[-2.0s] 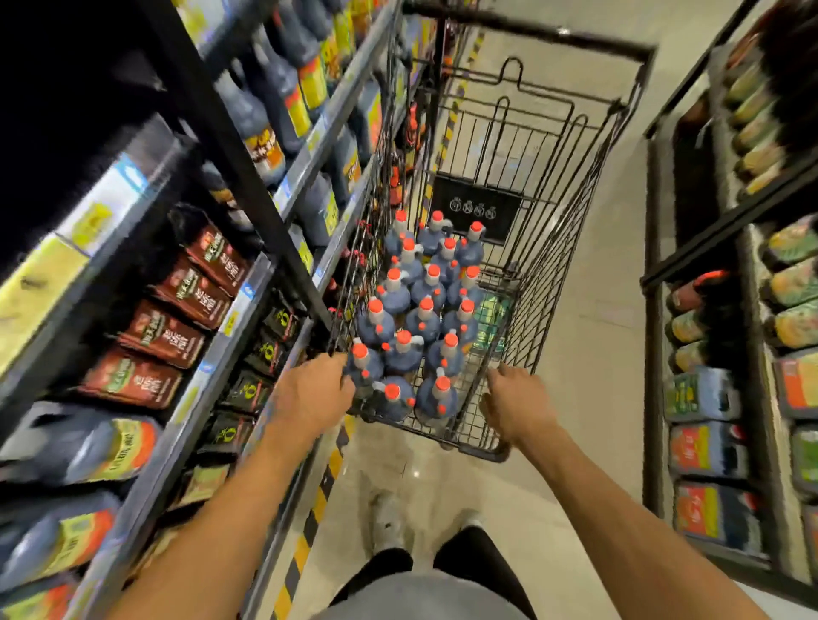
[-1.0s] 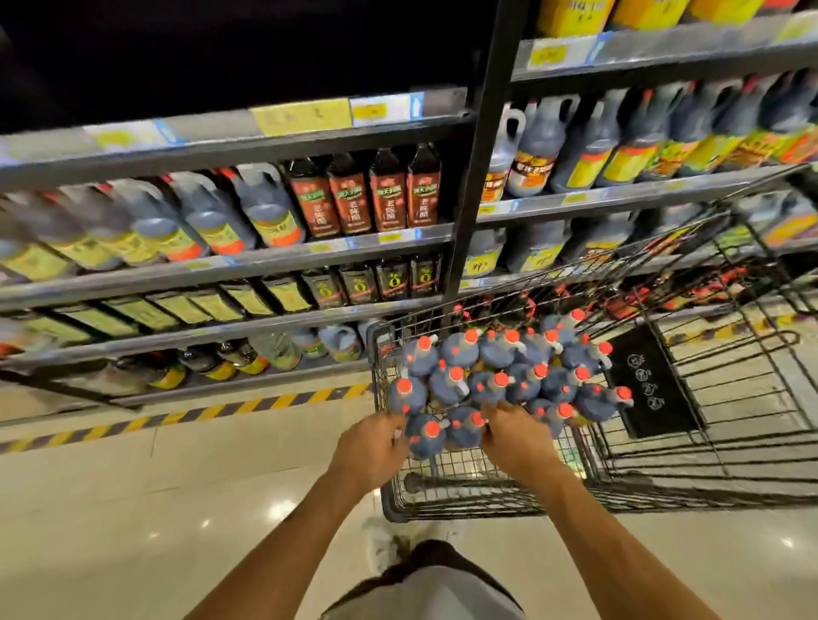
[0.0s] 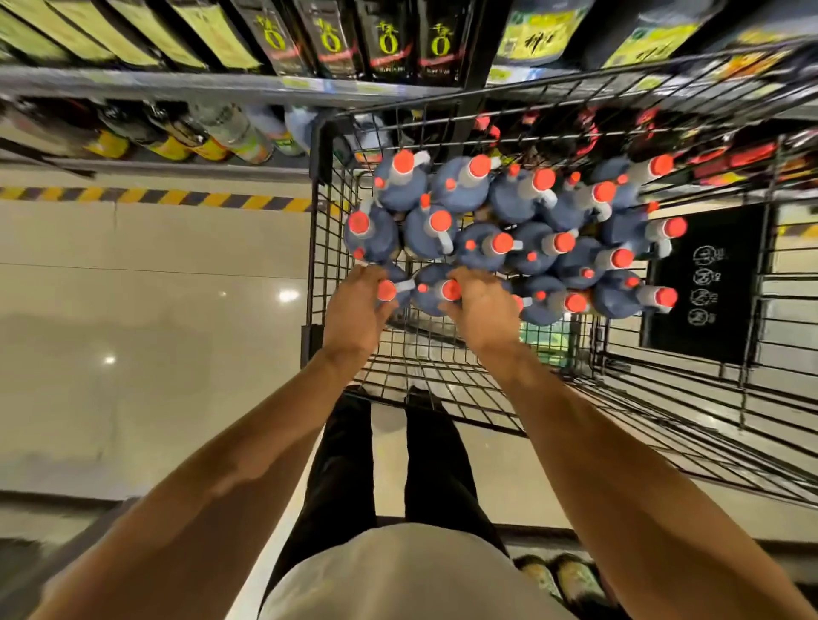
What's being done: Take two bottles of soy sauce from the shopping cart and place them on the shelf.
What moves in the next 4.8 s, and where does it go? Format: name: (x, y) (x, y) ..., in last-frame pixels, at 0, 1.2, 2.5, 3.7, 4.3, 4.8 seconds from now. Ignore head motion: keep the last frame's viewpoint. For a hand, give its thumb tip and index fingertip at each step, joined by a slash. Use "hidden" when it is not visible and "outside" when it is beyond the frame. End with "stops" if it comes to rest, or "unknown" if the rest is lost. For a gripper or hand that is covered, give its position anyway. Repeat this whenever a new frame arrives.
dark soy sauce jug with red cap: (390, 288) (6, 66) hidden hidden hidden hidden
dark soy sauce jug with red cap: (437, 289) (245, 46) hidden hidden hidden hidden

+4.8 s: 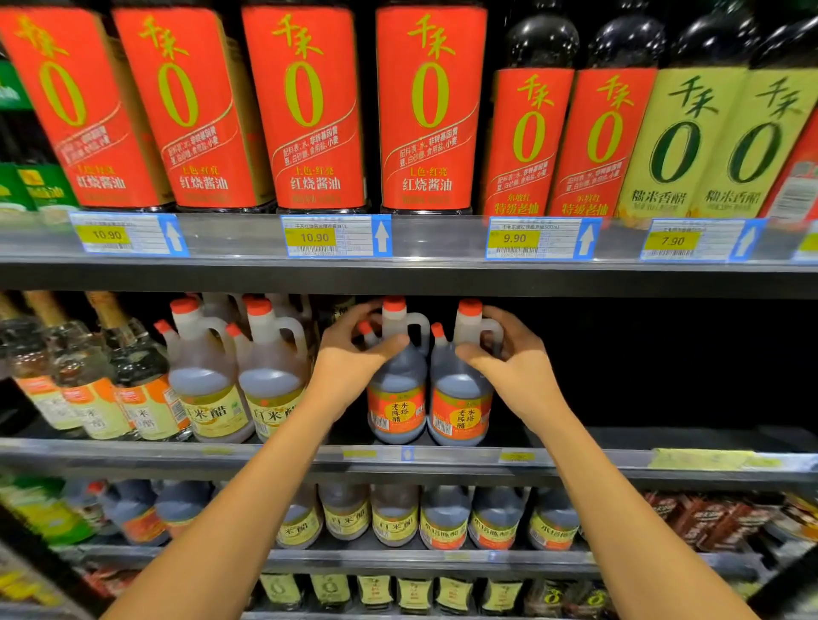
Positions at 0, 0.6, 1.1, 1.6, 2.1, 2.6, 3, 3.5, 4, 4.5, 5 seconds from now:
dark soy sauce jug with red cap: (396, 377) (395, 370) (397, 343) stops
dark soy sauce jug with red cap: (461, 378) (462, 373) (456, 349) (452, 339) stops
left hand: (406, 337)/(388, 309) (404, 413)/(370, 386) (409, 376)/(376, 350) (405, 362)/(379, 338) (400, 363)/(380, 337) (403, 399)/(395, 387) (435, 450)/(437, 435) outside outside outside outside
right hand: (459, 346)/(471, 313) (448, 417)/(481, 382) (449, 379)/(473, 351) (444, 361)/(467, 338) (445, 361)/(469, 336) (480, 409)/(485, 392) (534, 456)/(536, 441) outside unknown

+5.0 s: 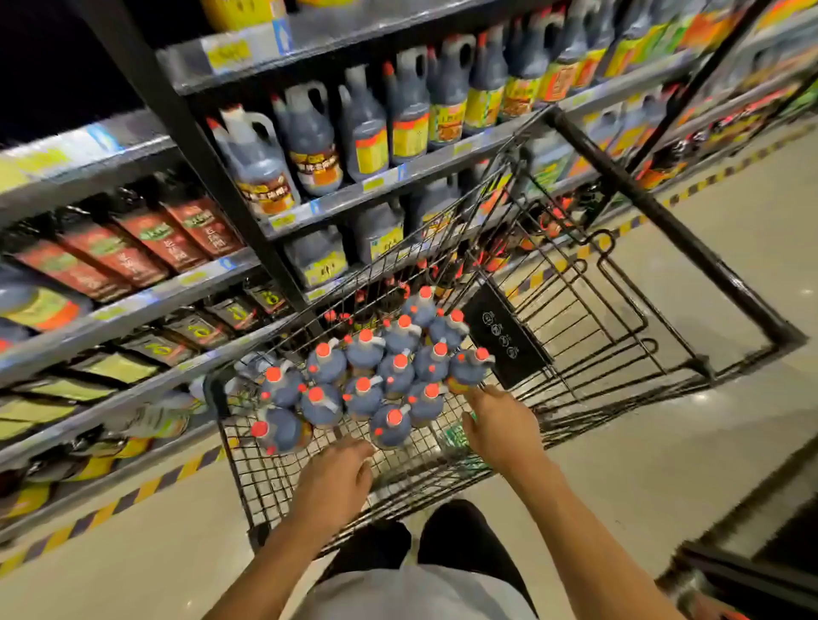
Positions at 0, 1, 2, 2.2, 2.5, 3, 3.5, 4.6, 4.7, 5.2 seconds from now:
dark soy sauce jug with red cap: (391, 424) (393, 414) (292, 403) (234, 450) outside hidden hidden hidden hidden outside
dark soy sauce jug with red cap: (427, 400) (421, 411) (380, 325) (355, 310) (308, 353) (37, 583) outside outside outside outside
left hand: (365, 465)/(375, 454) (406, 422)/(389, 412) (264, 380)/(243, 376) (174, 409)/(151, 408) outside unknown
right hand: (463, 416)/(462, 390) (428, 399)/(430, 388) (384, 296)/(390, 280) (356, 277)/(362, 259) (274, 345)/(268, 322) outside unknown

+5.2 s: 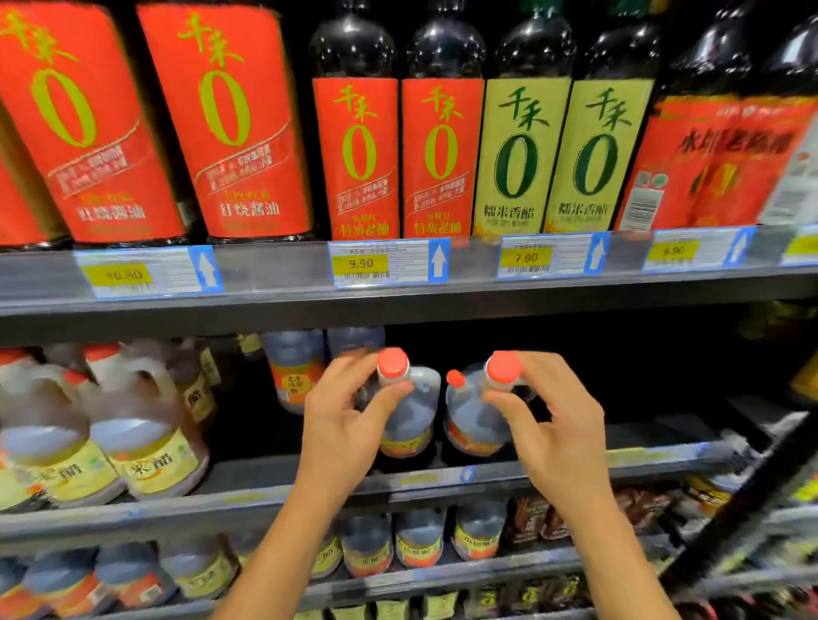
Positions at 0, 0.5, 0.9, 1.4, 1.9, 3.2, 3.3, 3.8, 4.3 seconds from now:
dark soy sauce jug with red cap: (405, 408) (421, 397) (422, 394) (419, 392) (432, 366) (421, 358) (420, 357) (426, 350) (426, 350)
dark soy sauce jug with red cap: (481, 407) (491, 392) (489, 392) (490, 390) (491, 368) (478, 358) (478, 358) (482, 348) (482, 348)
left hand: (405, 381)/(405, 357) (425, 346)/(422, 340) (427, 368)/(401, 326) (423, 440)/(402, 414) (439, 400)/(412, 376) (424, 380)/(399, 364) (425, 380)/(402, 371) (423, 413)/(413, 400) (486, 587)/(481, 552)
right hand: (495, 386)/(491, 367) (495, 355)/(498, 354) (486, 368)/(505, 327) (475, 433)/(505, 399) (484, 400)/(504, 368) (469, 380)/(487, 351) (470, 381)/(487, 351) (507, 415)/(511, 391) (594, 557)/(590, 518)

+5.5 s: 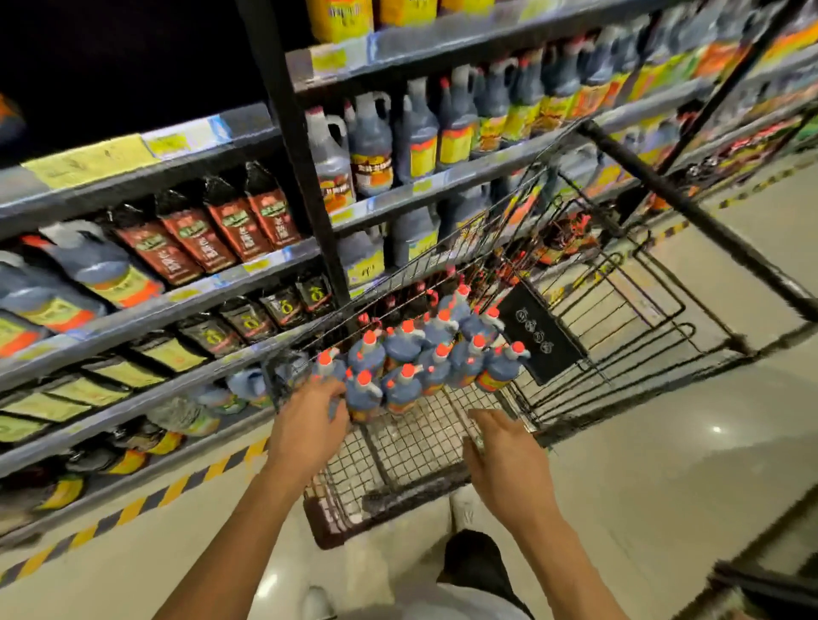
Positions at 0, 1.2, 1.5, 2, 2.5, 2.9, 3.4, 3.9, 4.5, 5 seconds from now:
dark soy sauce jug with red cap: hidden (320, 394) (319, 395) (301, 380) (240, 324) (80, 352) outside hidden outside outside
dark soy sauce jug with red cap: (363, 394) (354, 380) (353, 382) (346, 349) (351, 254) (274, 224) outside outside outside outside
left hand: (339, 401)/(344, 399) (331, 412)/(316, 412) (327, 405)/(315, 409) (300, 384)/(291, 396) (187, 288)/(180, 296) outside unknown
right hand: (468, 446)/(470, 420) (365, 394)/(372, 383) (359, 388)/(370, 377) (353, 345)/(371, 348) (331, 200)/(347, 204) (209, 80)/(278, 128) outside outside outside outside

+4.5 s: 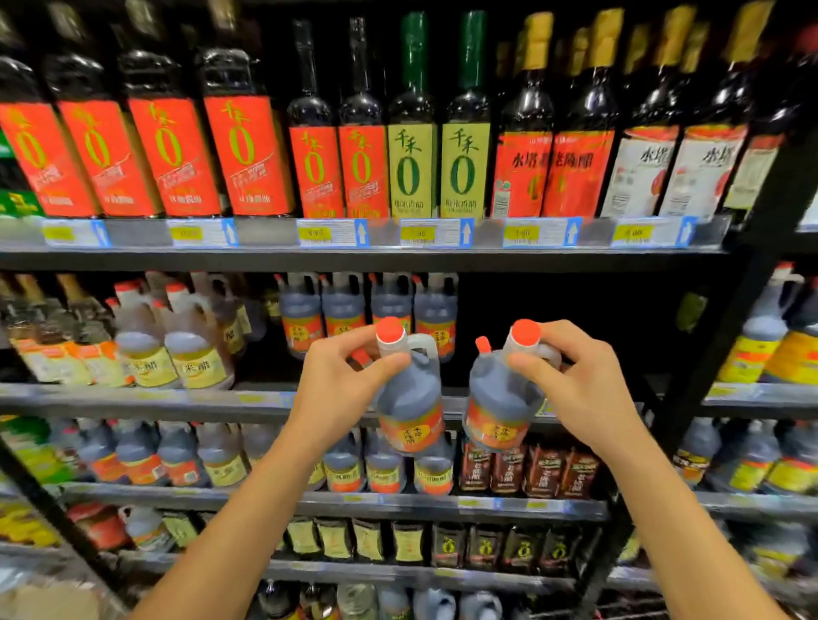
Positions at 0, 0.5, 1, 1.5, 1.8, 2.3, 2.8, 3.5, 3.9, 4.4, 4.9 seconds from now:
dark soy sauce jug with red cap: (408, 390) (430, 326) (452, 336) (464, 340) (463, 337) (469, 343) (487, 329) (488, 327) (491, 317) (491, 317) hidden
dark soy sauce jug with red cap: (504, 390) (492, 330) (510, 337) (512, 336) (516, 337) (520, 340) (536, 331) (535, 327) (537, 318) (537, 318) hidden
left hand: (402, 352)/(405, 338) (431, 313)/(431, 286) (462, 315)/(458, 315) (474, 313)/(470, 307) (467, 349)/(455, 317) (466, 385)/(447, 381) (485, 361)/(469, 355) (483, 350)/(467, 347) (472, 371)/(472, 363) (469, 484)/(472, 470) outside
right hand: (513, 355)/(513, 340) (513, 326)/(510, 304) (527, 324)/(526, 313) (525, 311)/(526, 301) (515, 339)/(548, 305) (507, 383)/(539, 360) (530, 369)/(552, 352) (529, 356)/(547, 339) (544, 374)/(550, 361) (559, 479)/(561, 459) outside

